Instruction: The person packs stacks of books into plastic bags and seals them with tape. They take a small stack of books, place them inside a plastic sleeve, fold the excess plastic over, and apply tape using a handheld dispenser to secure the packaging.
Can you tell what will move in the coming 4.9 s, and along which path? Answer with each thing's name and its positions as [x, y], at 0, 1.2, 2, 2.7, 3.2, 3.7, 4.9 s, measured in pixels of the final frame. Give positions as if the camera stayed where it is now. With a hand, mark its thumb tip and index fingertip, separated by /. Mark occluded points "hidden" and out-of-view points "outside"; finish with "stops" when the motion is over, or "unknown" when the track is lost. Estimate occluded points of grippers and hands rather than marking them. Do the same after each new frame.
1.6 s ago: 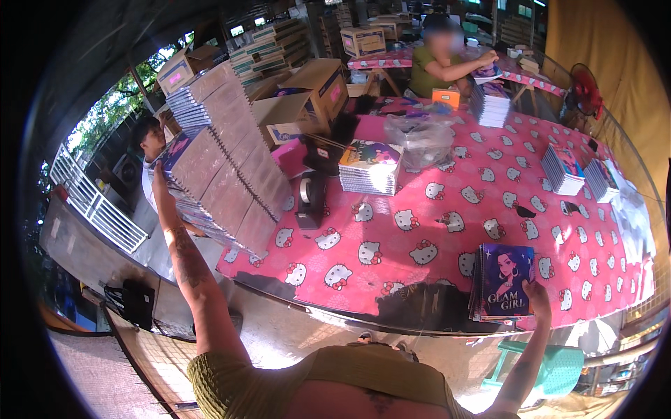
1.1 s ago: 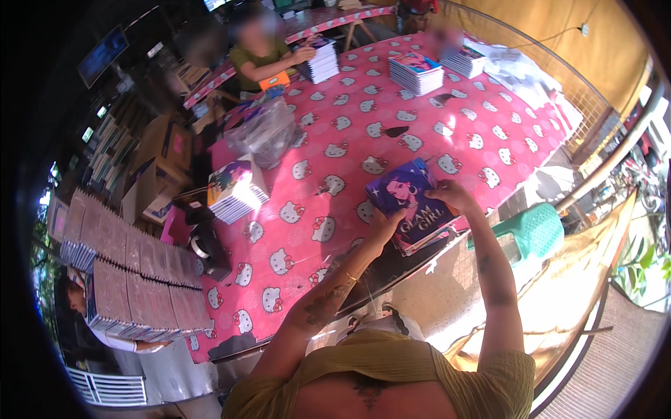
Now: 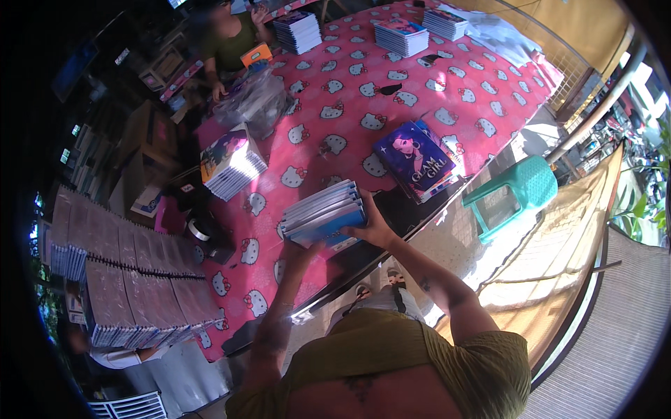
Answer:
stack of Glam Girl spiral notebooks: [323, 215] [340, 221] [322, 211] stops
clear plastic wrapping sheet: hidden hidden [355, 239] [339, 238] [341, 245] [336, 248] [320, 207]
left hand: [322, 243]/[307, 218] [340, 236]/[321, 200] [308, 209]/[302, 207] [295, 213]/[283, 207] [310, 282]/[310, 276] [311, 285]/[308, 278] [275, 188]/[275, 184]
right hand: [344, 233]/[350, 189] [344, 233]/[340, 194] [377, 227]/[372, 201] [358, 199]/[359, 195] [373, 257]/[369, 251] [382, 275]/[375, 266] [320, 250]/[319, 225]

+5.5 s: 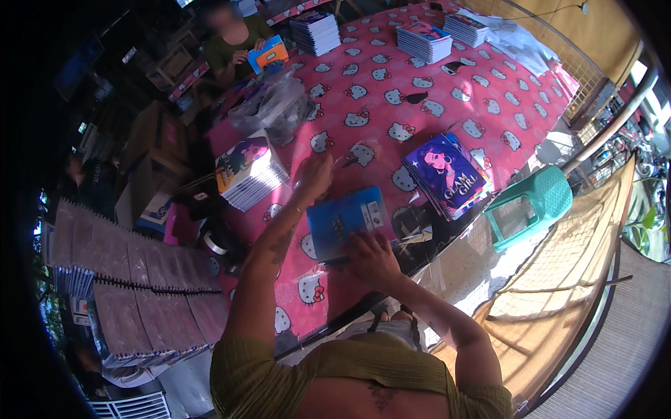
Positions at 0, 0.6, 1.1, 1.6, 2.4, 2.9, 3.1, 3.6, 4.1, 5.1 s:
stack of Glam Girl spiral notebooks: [349, 223] [347, 222] [333, 231] [344, 212] [342, 220] [346, 224] [350, 223] [350, 223] [350, 222] [340, 224]
clear plastic wrapping sheet: [351, 209] [343, 210] [332, 228] [344, 214] [341, 222] [345, 226] [349, 225] [350, 222] [349, 220] [331, 207]
left hand: [328, 172]/[327, 167] [346, 223]/[345, 217] [353, 237]/[348, 220] [368, 215]/[361, 200] [355, 230]/[348, 211] [223, 259]/[226, 261] [232, 263]/[236, 263] [330, 218]/[331, 221] [355, 235]/[335, 238] [237, 207]/[235, 197]
right hand: [349, 269]/[346, 246] [349, 266]/[345, 238] [327, 237]/[330, 204] [365, 203]/[352, 182] [370, 250]/[355, 220] [371, 250]/[361, 226] [375, 248]/[367, 222] [367, 249]/[360, 226] [357, 237]/[357, 211] [356, 169]/[353, 161]

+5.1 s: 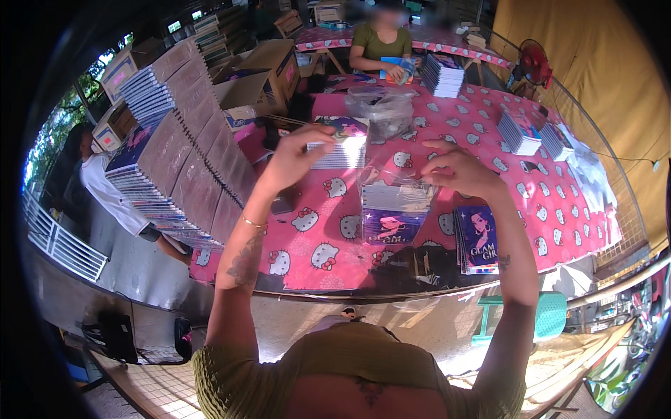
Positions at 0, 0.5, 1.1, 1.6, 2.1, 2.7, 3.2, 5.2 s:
clear plastic wrapping sheet: [396, 196] [383, 207] [386, 202] [395, 196] [391, 203] [398, 200] [388, 199] [388, 204]
left hand: [331, 151]/[333, 145] [274, 202]/[276, 201] [361, 174]/[367, 165] [382, 177]/[386, 173] [390, 189]/[395, 185] [406, 183]/[405, 171] [384, 187]/[386, 164] [272, 197]/[270, 196]
right hand: [431, 180]/[430, 175] [355, 174]/[366, 173] [358, 191]/[363, 182] [446, 165]/[452, 156] [403, 238]/[394, 209] [399, 176]/[396, 167] [395, 175]/[389, 170] [404, 191]/[403, 184]

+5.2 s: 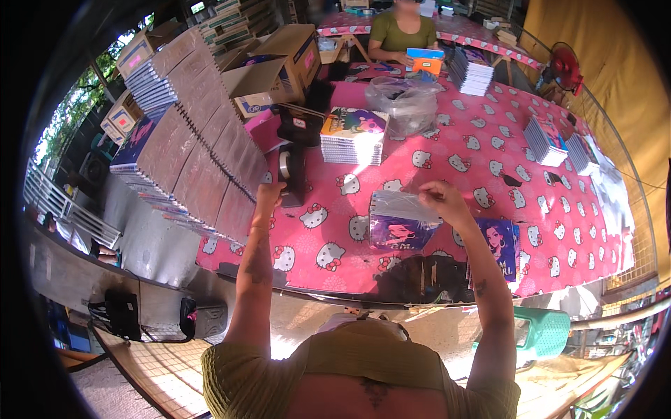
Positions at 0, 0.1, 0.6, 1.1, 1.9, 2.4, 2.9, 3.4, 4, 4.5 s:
stack of Glam Girl spiral notebooks: [404, 220] [409, 219] [405, 221] [411, 221] [409, 213] [403, 230] [390, 226] [388, 219] [404, 229] [408, 227]
clear plastic wrapping sheet: [405, 209] [409, 209] [408, 210] [409, 221] [409, 202] [396, 213] [389, 212] [389, 206] [410, 220] [413, 218]
left hand: [287, 187]/[285, 186] [282, 190]/[282, 189] [387, 185]/[385, 178] [427, 198]/[432, 178] [379, 217]/[367, 181] [290, 180]/[284, 181] [277, 201]/[273, 197] [377, 197]/[386, 190] [420, 211]/[424, 213] [423, 210]/[430, 175]
right hand: [423, 198]/[422, 190] [423, 196]/[423, 189] [423, 199]/[425, 189] [383, 240]/[380, 222] [428, 227]/[434, 201] [366, 213]/[382, 201] [369, 200]/[383, 207] [371, 217]/[378, 201] [411, 257]/[409, 232] [416, 229]/[420, 220]

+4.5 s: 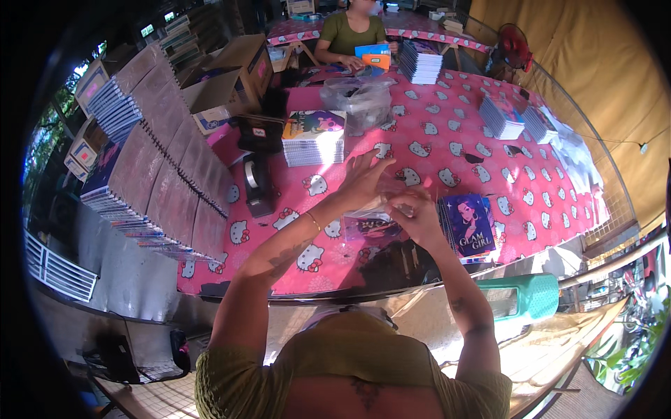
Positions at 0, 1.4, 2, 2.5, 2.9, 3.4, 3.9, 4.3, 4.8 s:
clear plastic wrapping sheet: [383, 205] [377, 201] [377, 215] [380, 210] [374, 204] [372, 210] [368, 212] [373, 208] [378, 213]
left hand: [391, 196]/[393, 162] [368, 189]/[369, 184] [364, 229]/[375, 198] [368, 214]/[375, 190] [375, 202]/[374, 196] [248, 202]/[244, 203] [237, 219]/[238, 219] [371, 187]/[367, 181] [341, 221]/[355, 194]
right hand: [389, 214]/[390, 205] [372, 171]/[371, 159] [384, 234]/[379, 195] [383, 217]/[383, 203] [386, 206]/[385, 193] [382, 202]/[381, 191] [380, 201]/[379, 189] [387, 203]/[387, 188] [396, 223]/[408, 188]

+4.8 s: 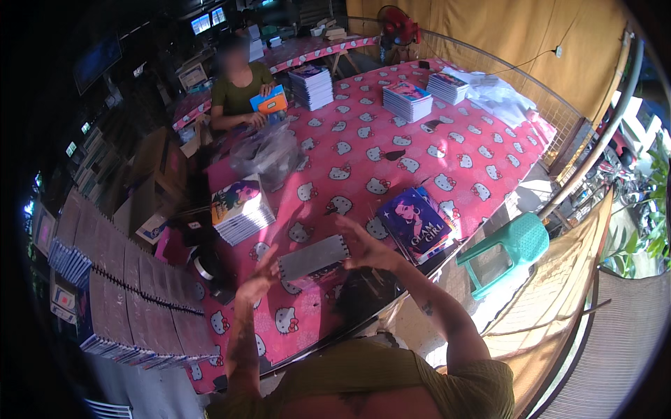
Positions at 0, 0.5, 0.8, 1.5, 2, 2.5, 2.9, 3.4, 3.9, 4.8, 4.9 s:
stack of Glam Girl spiral notebooks: [313, 262] [187, 301] hidden [84, 308] stops
stack of Glam Girl spiral notebooks: [415, 223] [415, 223] [415, 223] [406, 226] [452, 221] [442, 252] [382, 246] [376, 247] [376, 247] [338, 187] [345, 197]
clear plastic wrapping sheet: [313, 260] [175, 314] hidden [84, 308] stops
left hand: [289, 281]/[291, 250] [207, 345]/[153, 331] unknown
right hand: [333, 262]/[330, 223] [313, 287]/[295, 235] [365, 228]/[362, 199] [414, 214]/[416, 217] [479, 224]/[467, 223] [463, 235]/[444, 238] [394, 262]/[413, 217] [383, 262]/[410, 223] [380, 267]/[399, 230] [364, 294]/[367, 273] [358, 298]/[358, 278]

